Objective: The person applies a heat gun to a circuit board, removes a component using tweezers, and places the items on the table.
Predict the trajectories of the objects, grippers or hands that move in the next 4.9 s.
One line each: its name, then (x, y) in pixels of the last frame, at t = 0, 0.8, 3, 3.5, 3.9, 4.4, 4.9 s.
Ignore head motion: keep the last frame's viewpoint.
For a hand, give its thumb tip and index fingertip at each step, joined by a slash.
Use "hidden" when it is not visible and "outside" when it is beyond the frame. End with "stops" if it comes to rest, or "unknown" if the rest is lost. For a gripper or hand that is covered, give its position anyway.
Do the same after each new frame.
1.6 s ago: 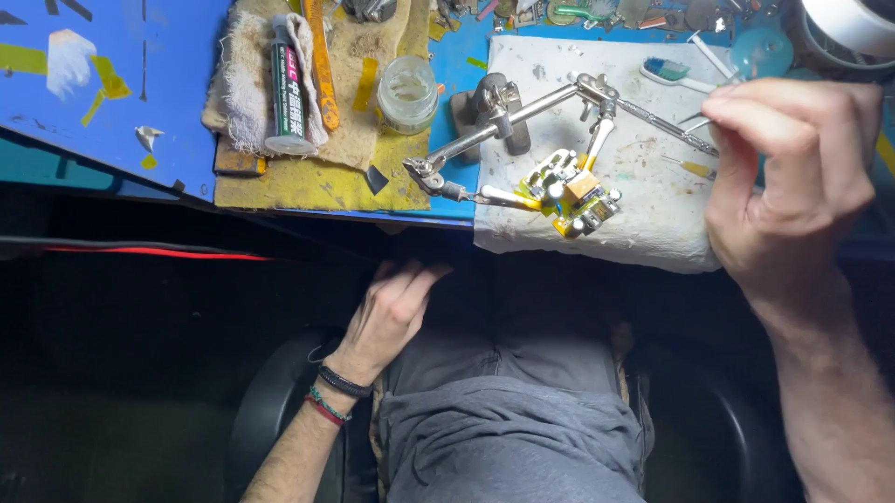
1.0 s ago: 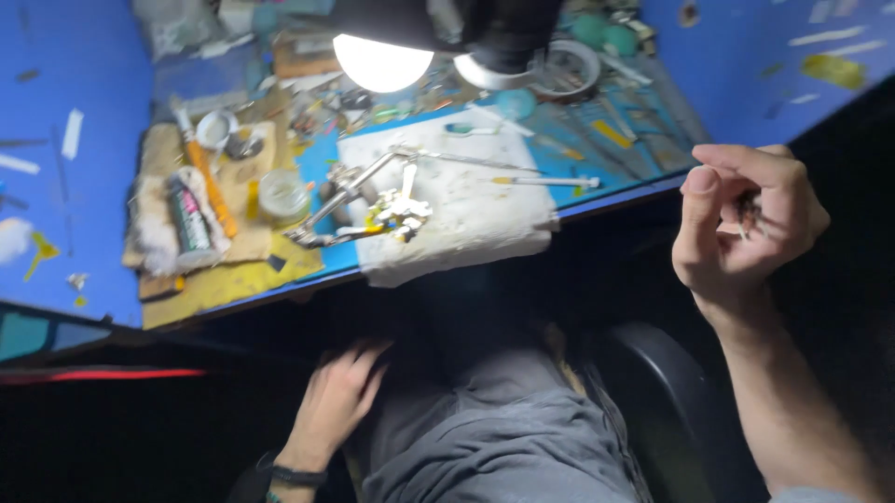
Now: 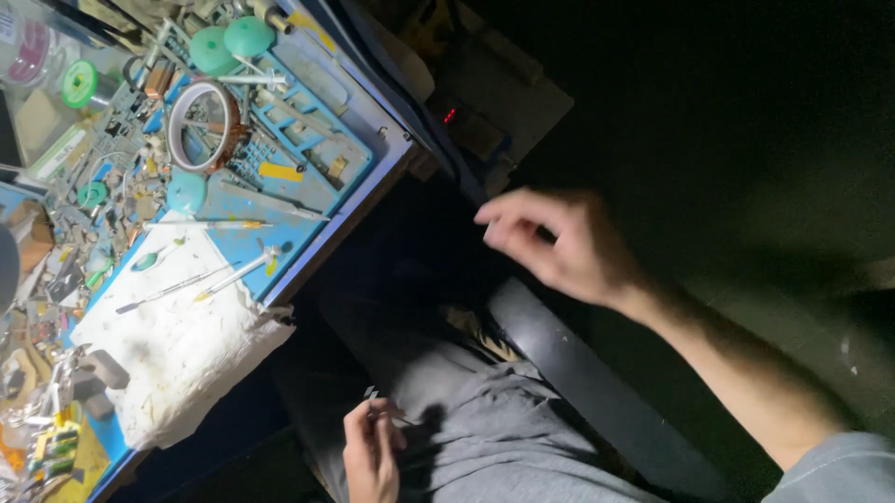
black curved tweezers: (372, 401) (336, 436) (318, 487) outside outside (284, 411) (298, 426)
heat gun with black handle and metal nozzle: hidden hidden hidden outside (316, 429) (326, 397) (346, 422)
yellow circuit board: (53, 450) (53, 450) (53, 450) (53, 450) (53, 450) (53, 450) (68, 435)
left hand: (380, 418)/(382, 402) (365, 430)/(346, 433) (315, 487)/(321, 471) outside outside outside (48, 393)/(54, 374)
right hand: (492, 237)/(478, 218) (481, 161)/(487, 139) unknown

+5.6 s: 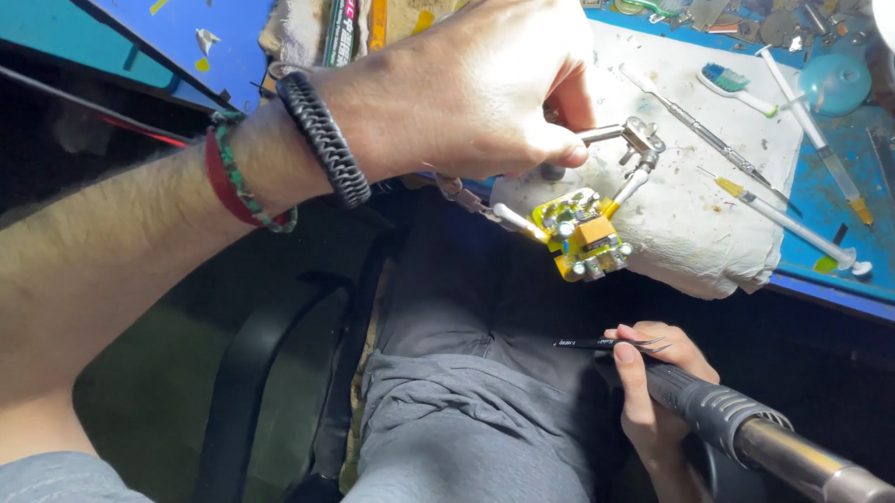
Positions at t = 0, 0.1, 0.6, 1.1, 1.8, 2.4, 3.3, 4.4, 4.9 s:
black curved tweezers: (610, 344) (606, 341) (598, 340) (574, 315) (650, 307) (680, 353) (591, 297) hidden hidden
heat gun with black handle and metal nozzle: (730, 422) (725, 418) (745, 389) (710, 334) (701, 363) (649, 371) (156, 327) (549, 310) (568, 308)
left hand: (573, 154)/(534, 150) (578, 157)/(525, 151) (388, 304)/(408, 289) (539, 331)/(551, 278) (599, 336)/(630, 283) (633, 386)/(641, 321) (151, 375)/(207, 286) (554, 335)/(552, 278) (570, 321)/(561, 269)
right hand: (624, 342)/(623, 335) (619, 339)/(618, 333) (616, 337)/(622, 326) (589, 317)/(611, 323) (607, 330)/(620, 318) (585, 335)/(636, 295) (557, 329)/(573, 286) (528, 330)/(544, 322) (547, 310)/(545, 291)

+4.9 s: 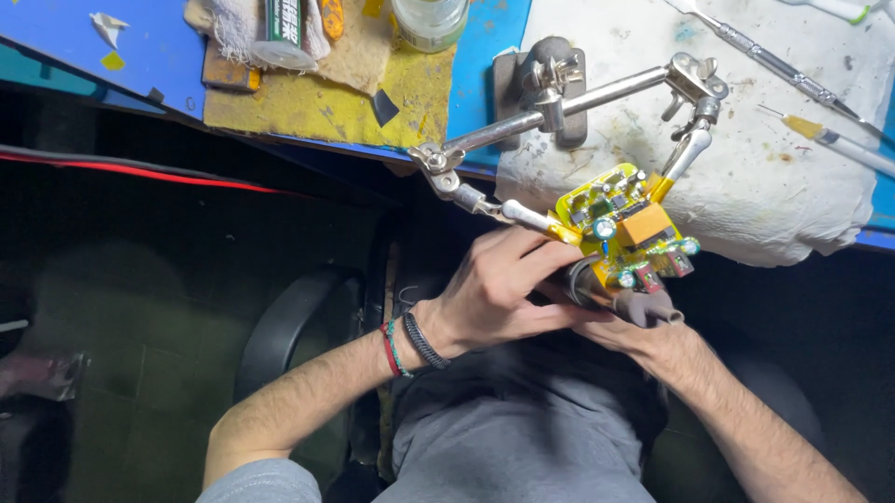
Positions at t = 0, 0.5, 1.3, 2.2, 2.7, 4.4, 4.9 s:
heat gun with black handle and metal nozzle: (594, 286) (569, 285) (572, 265) (571, 268) (568, 259) (558, 263) (564, 265)
left hand: (602, 314)/(585, 254) (590, 302)/(589, 244) (593, 303)/(581, 180) (586, 289)/(585, 211) (585, 285)/(580, 185) (588, 301)/(569, 184) (590, 301)/(569, 183)
right hand: (569, 284)/(565, 264) (541, 290)/(549, 251) (554, 283)/(532, 263) (546, 289)/(527, 264) (537, 280)/(539, 258) unknown

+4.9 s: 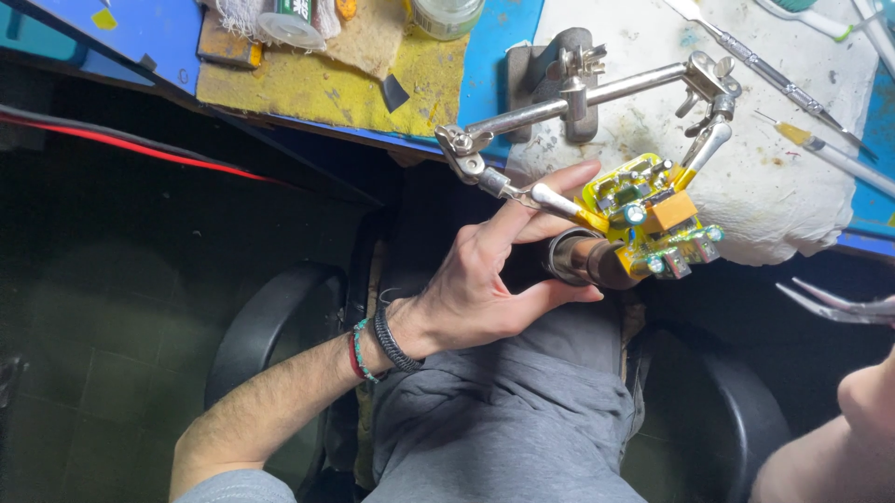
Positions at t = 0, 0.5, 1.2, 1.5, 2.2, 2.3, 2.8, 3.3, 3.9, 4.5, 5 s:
black curved tweezers: (860, 310) (795, 314) (818, 310) (826, 311) (808, 322) (805, 321) (799, 321) (792, 319) (776, 322) stops
left hand: (595, 292)/(582, 174) (594, 295)/(582, 179) (590, 288)/(573, 176) (590, 296)/(574, 174) (592, 297)/(584, 192) (593, 296)/(582, 187) (591, 295)/(584, 200) (589, 289)/(581, 212) (594, 298)/(575, 181) (593, 299)/(570, 174) (587, 289)/(575, 218)
right hand: (882, 358)/(881, 313) (813, 283)/(841, 334) (823, 288)/(844, 366) (834, 279)/(855, 340) (848, 307)/(817, 288) (840, 297)/(812, 299) (821, 302)/(840, 388) (823, 302)/(834, 364) (812, 298)/(846, 374) (809, 292)/(846, 366) (804, 289)/(839, 367)

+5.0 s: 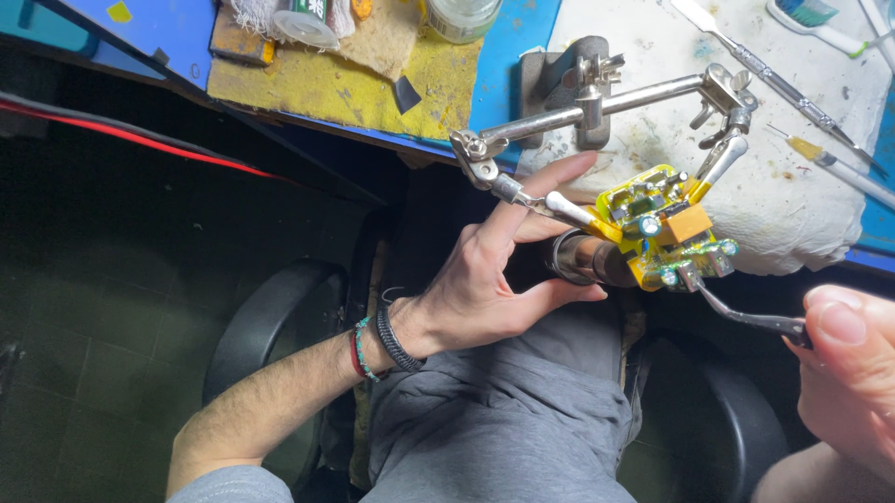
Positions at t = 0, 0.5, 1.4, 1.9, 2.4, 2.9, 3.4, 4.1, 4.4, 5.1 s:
left hand: (599, 295)/(588, 224) (599, 296)/(587, 214) (602, 303)/(586, 199) (599, 306)/(584, 184) (592, 306)/(589, 213) (592, 302)/(577, 182) (597, 300)/(557, 150) (593, 300)/(592, 211) (598, 298)/(557, 149) (595, 302)/(593, 205)

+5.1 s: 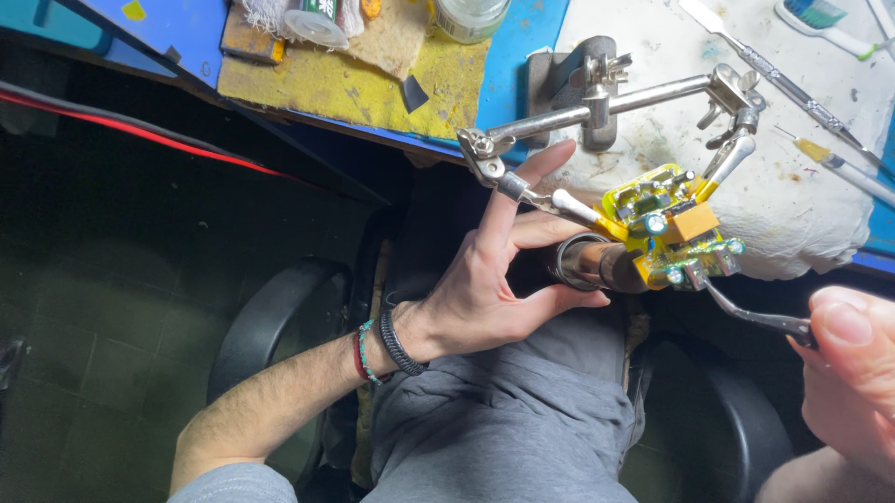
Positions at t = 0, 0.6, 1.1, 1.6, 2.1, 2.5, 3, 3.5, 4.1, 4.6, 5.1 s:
black curved tweezers: (793, 326) (789, 326) (798, 338) (832, 331) (819, 331) (825, 332) (806, 331) (814, 333) (794, 332) (790, 325) (786, 325)
left hand: (600, 302)/(599, 205) (604, 308)/(579, 175) (599, 303)/(589, 193) (600, 300)/(576, 175) (600, 296)/(597, 208) (601, 306)/(591, 201) (605, 296)/(564, 149) (603, 303)/(582, 184) (602, 295)/(575, 163) (608, 298)/(587, 173) (606, 299)/(585, 176)
right hand: (824, 302)/(854, 388) (818, 301)/(848, 386) (819, 314)/(859, 391) (855, 311)/(871, 360) (836, 303)/(870, 378) (856, 315)/(867, 365) (829, 306)/(858, 383) (838, 305)/(866, 375) (819, 307)/(850, 385) (819, 299)/(850, 392) (818, 306)/(842, 385)

